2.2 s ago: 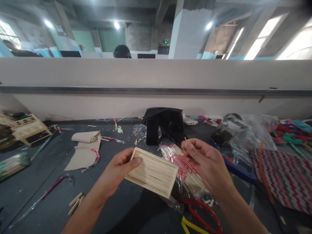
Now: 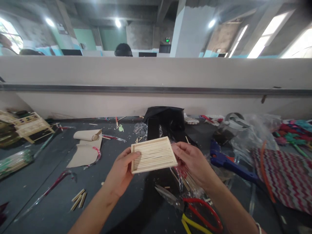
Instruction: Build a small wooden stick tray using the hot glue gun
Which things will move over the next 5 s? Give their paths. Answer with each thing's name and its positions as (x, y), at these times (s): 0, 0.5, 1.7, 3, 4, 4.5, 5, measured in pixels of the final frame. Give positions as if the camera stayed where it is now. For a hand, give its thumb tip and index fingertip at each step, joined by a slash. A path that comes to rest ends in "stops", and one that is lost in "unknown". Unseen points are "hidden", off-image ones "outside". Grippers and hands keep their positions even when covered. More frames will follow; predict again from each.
wooden stick tray: (154, 155) (143, 174) (144, 230) stops
red and yellow handled scissors: (188, 208) (188, 208) (225, 231) (233, 230) stops
bunch of short wooden sticks: (79, 199) (79, 199) (79, 199) (104, 193) (131, 185) (137, 182) (139, 183)
short wooden stick: (103, 184) (103, 184) (103, 184) (145, 182) (153, 183) stops
left hand: (142, 152)/(143, 146) (131, 167)/(131, 156) (119, 219)/(119, 197) (109, 189)/(112, 190) (136, 180)/(135, 176) (140, 185)/(142, 180) (140, 187)/(144, 182)
right hand: (172, 145)/(174, 156) (197, 139)/(196, 154) outside/(222, 226) (143, 183)/(139, 182) (154, 187)/(151, 185) stops

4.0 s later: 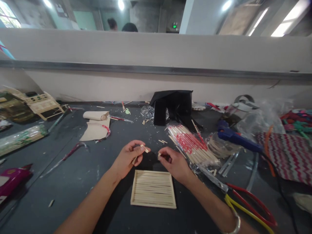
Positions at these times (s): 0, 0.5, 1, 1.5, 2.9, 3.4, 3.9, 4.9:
bunch of short wooden sticks: (140, 153) (145, 153) (146, 155) (146, 154) (147, 154) (152, 158) (140, 158) (145, 153)
short wooden stick: (159, 155) (159, 156) (159, 157) (158, 157) (160, 154) (157, 156) (162, 153) (145, 147)
left hand: (146, 148)/(144, 146) (148, 154)/(150, 151) (148, 158)/(151, 154) (148, 158)/(151, 154) (151, 153)/(154, 149) (156, 160)/(154, 150) (146, 146)/(149, 145) (123, 137)/(136, 133)
right hand: (161, 158)/(159, 156) (161, 159)/(159, 158) (161, 159)/(159, 158) (161, 160)/(157, 158) (159, 156)/(159, 148) (156, 160)/(154, 150) (158, 158)/(158, 156) (144, 153)/(144, 155)

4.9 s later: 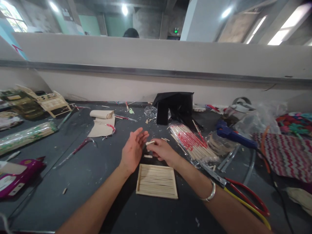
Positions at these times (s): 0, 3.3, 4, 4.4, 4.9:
blue hot glue gun: (233, 135) (233, 135) (233, 135) (229, 132) (199, 144)
short wooden stick: (150, 142) (156, 146) stops
short wooden stick: hidden (142, 148) (142, 144) (143, 140) (137, 147)
right hand: (149, 148)/(149, 150) (181, 144)/(178, 145) (167, 144)/(168, 143) (221, 138)/(227, 126) (203, 146)/(194, 153)

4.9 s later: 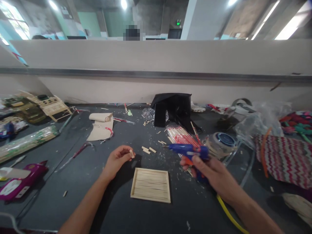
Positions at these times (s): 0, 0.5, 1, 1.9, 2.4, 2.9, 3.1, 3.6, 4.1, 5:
blue hot glue gun: (190, 152) (154, 168) (152, 168) (163, 162) (165, 161) (163, 160) (164, 159) (163, 159) (161, 161) (160, 164)
right hand: (193, 156)/(185, 161) (154, 170)/(157, 178) (153, 171)/(155, 180) (164, 167)/(160, 173) (166, 164)/(162, 172) (165, 163)/(161, 171) (166, 162)/(161, 170) (164, 163)/(161, 170) (162, 165)/(159, 172) (161, 169)/(158, 171)

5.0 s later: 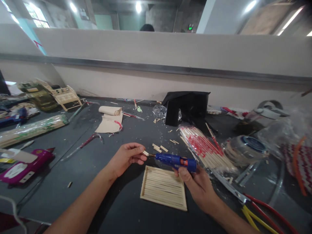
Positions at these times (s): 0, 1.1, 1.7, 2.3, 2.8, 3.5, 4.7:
blue hot glue gun: (177, 162) (178, 161) (178, 161) (178, 161) (190, 159) (188, 166) (195, 172)
short wooden stick: (145, 153) (147, 154) (147, 153) (147, 155) (148, 157) (148, 166) (148, 163)
left hand: (145, 149)/(145, 150) (147, 150)/(147, 152) (146, 150)/(146, 152) (147, 150)/(146, 153) (147, 154)/(147, 153) (148, 162)/(150, 154) (148, 164)/(149, 165)
right hand: (179, 168)/(174, 171) (181, 167)/(176, 172) (181, 166)/(176, 171) (181, 168)/(176, 168) (186, 164)/(188, 156) (187, 168)/(182, 155) (153, 164)/(148, 165)

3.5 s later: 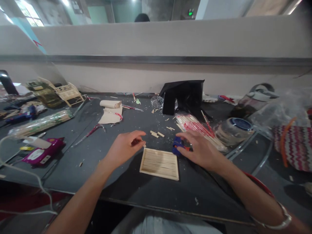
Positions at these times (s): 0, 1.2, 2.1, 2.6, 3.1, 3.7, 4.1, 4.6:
left hand: (144, 142)/(146, 136) (145, 145)/(146, 146) (142, 145)/(145, 145) (142, 146)/(145, 145) (142, 147)/(144, 146) (141, 148)/(144, 137) (142, 148)/(145, 136) (144, 148)/(147, 138)
right hand: (179, 147)/(175, 137) (150, 146)/(145, 147) (149, 146)/(145, 147) (149, 146)/(145, 147) (149, 146)/(146, 147) (147, 146)/(142, 142) (146, 146)/(140, 144) (145, 146)/(141, 146)

